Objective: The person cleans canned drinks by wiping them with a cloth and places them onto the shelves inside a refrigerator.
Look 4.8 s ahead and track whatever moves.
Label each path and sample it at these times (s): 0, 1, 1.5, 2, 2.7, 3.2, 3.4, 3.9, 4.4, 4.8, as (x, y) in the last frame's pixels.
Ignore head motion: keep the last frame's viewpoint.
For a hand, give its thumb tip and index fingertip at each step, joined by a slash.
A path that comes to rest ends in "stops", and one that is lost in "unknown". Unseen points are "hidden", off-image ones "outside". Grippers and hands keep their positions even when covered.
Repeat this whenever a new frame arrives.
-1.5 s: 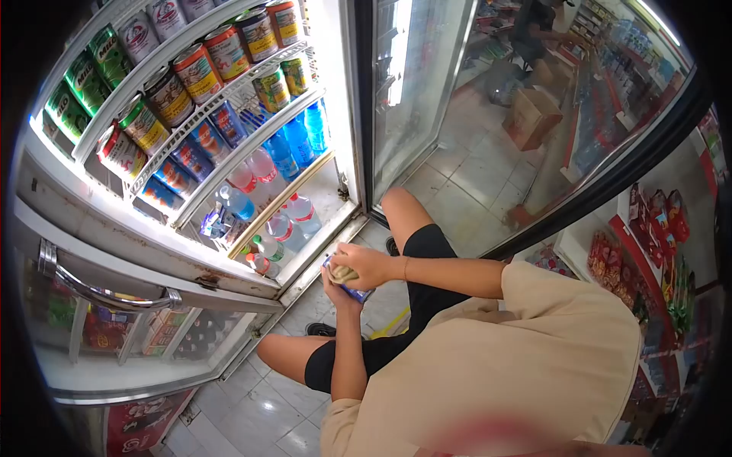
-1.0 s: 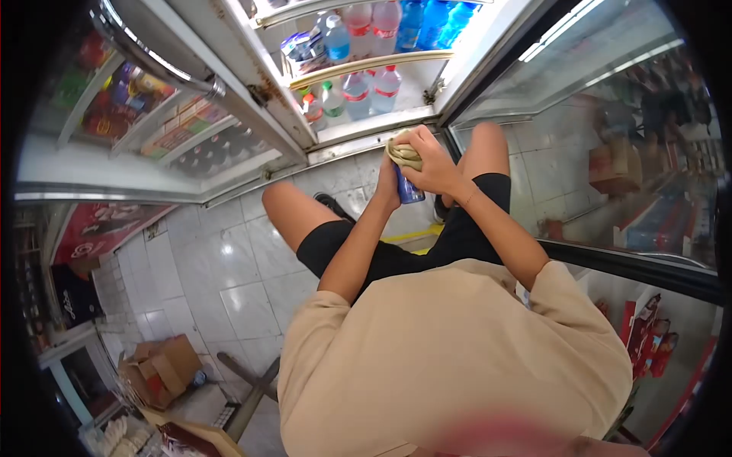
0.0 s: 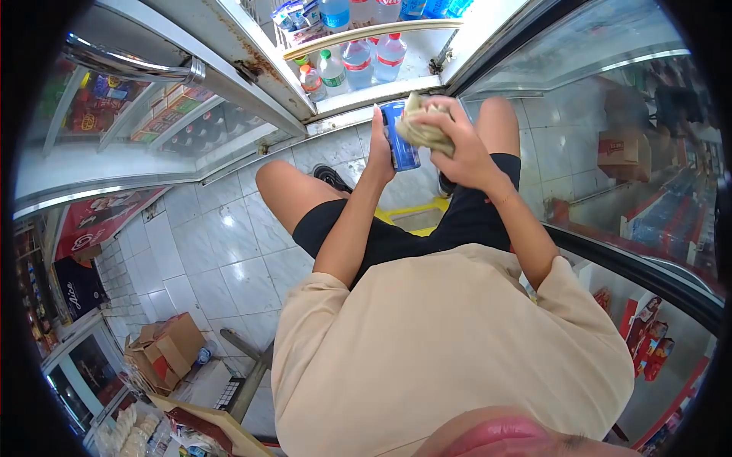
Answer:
blue drink can: (399, 136) (407, 129) (400, 121) (388, 120) (400, 125) (412, 124) (417, 117) (415, 110) (446, 119) (439, 117)
beige cloth: (424, 127) (417, 155) (414, 154) (430, 113) (413, 96) (429, 90) (423, 125) (445, 117) (459, 110) (470, 98)
left hand: (375, 105)/(410, 108) (376, 106)/(416, 117) (380, 104)/(409, 104) (361, 98)/(397, 94) (384, 99)/(412, 99) (385, 93)/(420, 96) (389, 94)/(423, 101) (398, 87)/(420, 91) (434, 93)/(452, 99) (422, 85)/(448, 93)
right hand: (436, 153)/(413, 129) (427, 179)/(406, 161) (426, 172)/(410, 149) (437, 132)/(434, 103) (421, 118)/(405, 92) (438, 118)/(420, 97) (428, 144)/(409, 125) (449, 138)/(442, 108) (463, 124)/(461, 107) (470, 118)/(465, 93)

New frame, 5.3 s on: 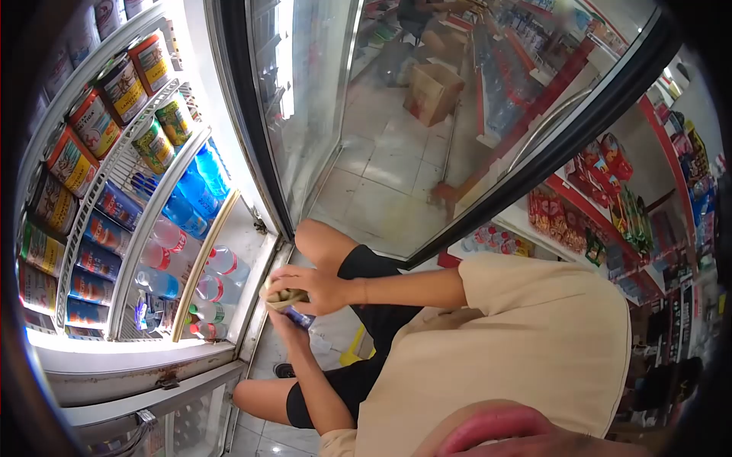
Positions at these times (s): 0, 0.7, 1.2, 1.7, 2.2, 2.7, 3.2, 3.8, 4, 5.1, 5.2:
blue drink can: (293, 312) (287, 313) (281, 312) (278, 325) (297, 318) (268, 326) (263, 328) (258, 335) (246, 332) (148, 182) (141, 178)
beige cloth: (282, 294) (288, 304) (285, 320) (276, 313) (289, 296) (305, 313) (298, 313) (276, 304) (276, 318) (167, 180) (162, 177)
left hand: (263, 298)/(274, 282) (258, 309)/(278, 293) (252, 316)/(278, 287) (246, 316)/(270, 306) (268, 318)/(284, 305) (238, 328)/(254, 311) (236, 323)/(247, 312) (243, 323)/(244, 319) (239, 314)/(226, 313) (162, 188)/(131, 181) (154, 182)/(125, 176)
right hand: (296, 306)/(273, 294) (308, 313)/(281, 308) (293, 319)/(271, 316) (286, 316)/(263, 300) (295, 303)/(276, 286) (309, 313)/(288, 304) (308, 315)/(285, 308) (278, 304)/(264, 299) (279, 336)/(277, 318) (156, 191)/(145, 160) (151, 190)/(143, 158)

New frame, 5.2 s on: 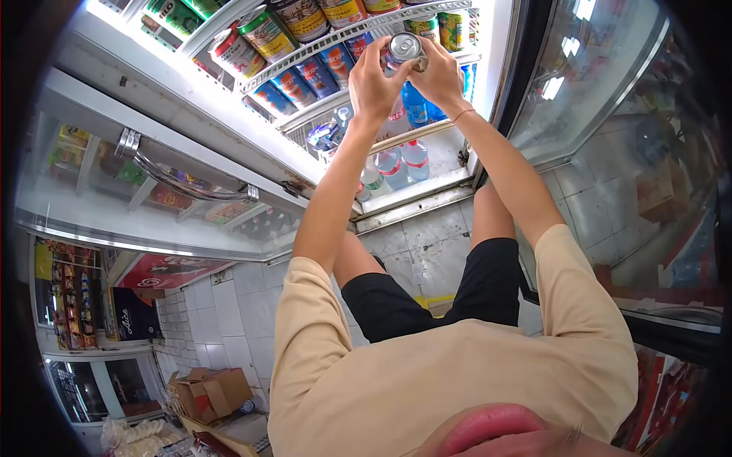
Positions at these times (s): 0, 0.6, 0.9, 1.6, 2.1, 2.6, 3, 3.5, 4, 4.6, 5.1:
blue drink can: (403, 51) (397, 39) (393, 42) (390, 45) (394, 45) (395, 45) (398, 44) (394, 37) stops
beige cloth: (420, 63) (413, 47) (413, 43) (423, 83) (423, 83) (423, 81) (421, 85) (394, 75) (384, 78) (382, 79) (378, 70)
left hand: (413, 62)/(390, 41) (403, 47)/(379, 28) (396, 51)/(380, 28) (401, 75)/(380, 57) (406, 75)/(389, 56) (404, 72)/(396, 55) (405, 73)/(392, 61) (371, 75)/(345, 58) (362, 71)/(343, 47) (362, 83)/(352, 59) (362, 90)/(358, 60)
right hand: (404, 64)/(412, 38) (396, 55)/(410, 32) (396, 48)/(412, 28) (401, 64)/(409, 50) (405, 67)/(412, 46) (402, 66)/(411, 47) (404, 65)/(411, 49) (374, 70)/(377, 38) (362, 67)/(370, 31) (362, 71)/(385, 38) (362, 75)/(379, 50)

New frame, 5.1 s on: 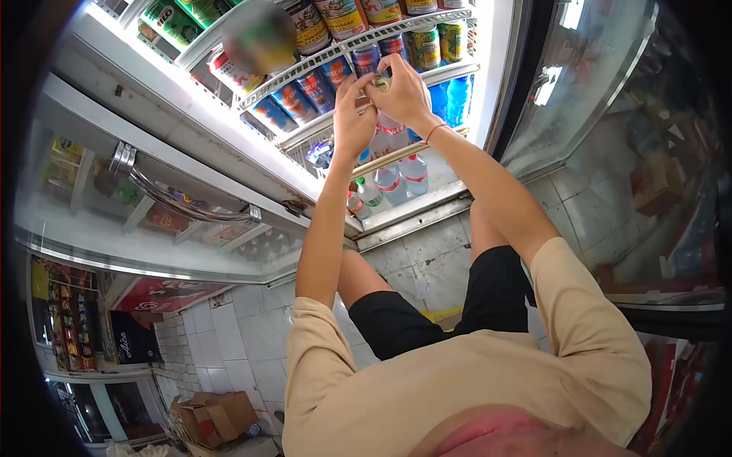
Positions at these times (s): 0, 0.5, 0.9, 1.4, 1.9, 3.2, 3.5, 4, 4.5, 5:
blue drink can: (367, 63) (362, 63) (365, 64) (364, 64) (388, 70) (406, 233) (401, 231) (430, 236) (418, 237) (413, 238)
beige cloth: (382, 83) (398, 100) (398, 99) (390, 93) (403, 79) (430, 238) (408, 250) (419, 216) (437, 233) (437, 270)
left hand: (365, 104)/(361, 73) (374, 98)/(345, 58) (378, 98)/(349, 61) (381, 110)/(357, 69) (383, 116)/(369, 77) (377, 222)/(403, 214) (376, 221)/(405, 216) (406, 218)/(424, 215) (390, 219)/(418, 217) (378, 223)/(416, 221)
right hand: (366, 89)/(382, 62) (357, 91)/(371, 46) (364, 90)/(372, 43) (375, 107)/(383, 52) (372, 86)/(385, 50) (424, 250)/(423, 221) (417, 268)/(402, 250) (419, 228)/(409, 209) (429, 247)/(424, 219) (437, 275)/(428, 257)

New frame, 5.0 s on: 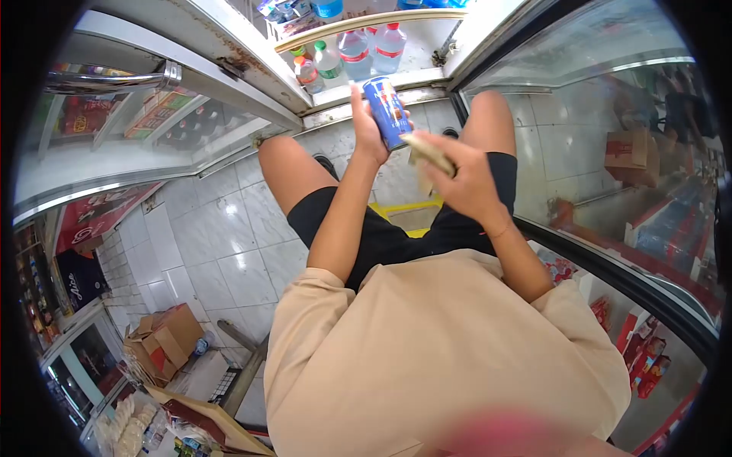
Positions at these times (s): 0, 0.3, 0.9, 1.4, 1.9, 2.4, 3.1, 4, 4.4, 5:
blue drink can: (388, 114) (397, 121) (390, 127) (380, 106) (373, 108) (378, 107) (380, 106) (409, 123) (400, 114) (386, 110)
beige cloth: (428, 159) (397, 102) (391, 99) (431, 109) (423, 171) (407, 158) (427, 156) (412, 101) (436, 130) (421, 137)
left hand: (345, 88)/(396, 94) (372, 88)/(404, 88) (363, 95)/(393, 94) (346, 85)/(374, 83) (339, 81)/(375, 80) (359, 82)/(379, 84) (358, 79)/(382, 83) (385, 86)/(414, 89) (390, 82)/(407, 83) (358, 82)/(394, 80)
right hand: (427, 165)/(418, 139) (403, 115)/(389, 89) (404, 116)/(386, 87) (418, 124)/(428, 87) (435, 170)/(414, 151) (422, 172)/(400, 156) (443, 164)/(414, 135) (431, 120)/(410, 98) (456, 139)/(438, 115) (432, 153)/(414, 136)

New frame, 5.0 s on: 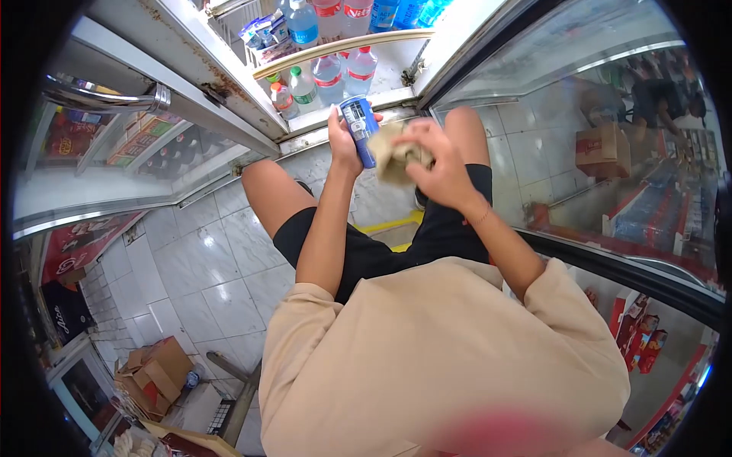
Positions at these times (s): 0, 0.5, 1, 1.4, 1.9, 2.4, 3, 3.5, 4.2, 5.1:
blue drink can: (363, 131) (367, 136) (371, 133) (368, 146) (387, 139) (378, 146) (384, 128) (391, 125) (387, 135) (371, 130)
beige cloth: (399, 154) (407, 171) (402, 185) (380, 145) (392, 134) (397, 127) (424, 119) (422, 147) (405, 102) (387, 164)
left hand: (335, 106)/(370, 103) (356, 101)/(370, 107) (339, 106)/(368, 112) (347, 112)/(371, 117) (359, 108)/(384, 109) (354, 101)/(387, 105) (373, 101)/(396, 101) (379, 110)/(398, 112) (369, 110)/(401, 117) (335, 106)/(373, 116)
right hand: (410, 169)/(393, 154) (424, 170)/(407, 163) (416, 185)/(401, 182) (396, 164)/(382, 156) (408, 148)/(396, 128) (413, 142)/(399, 116) (442, 129)/(427, 105) (430, 158)/(427, 126) (419, 110)/(410, 93) (406, 178)/(392, 178)

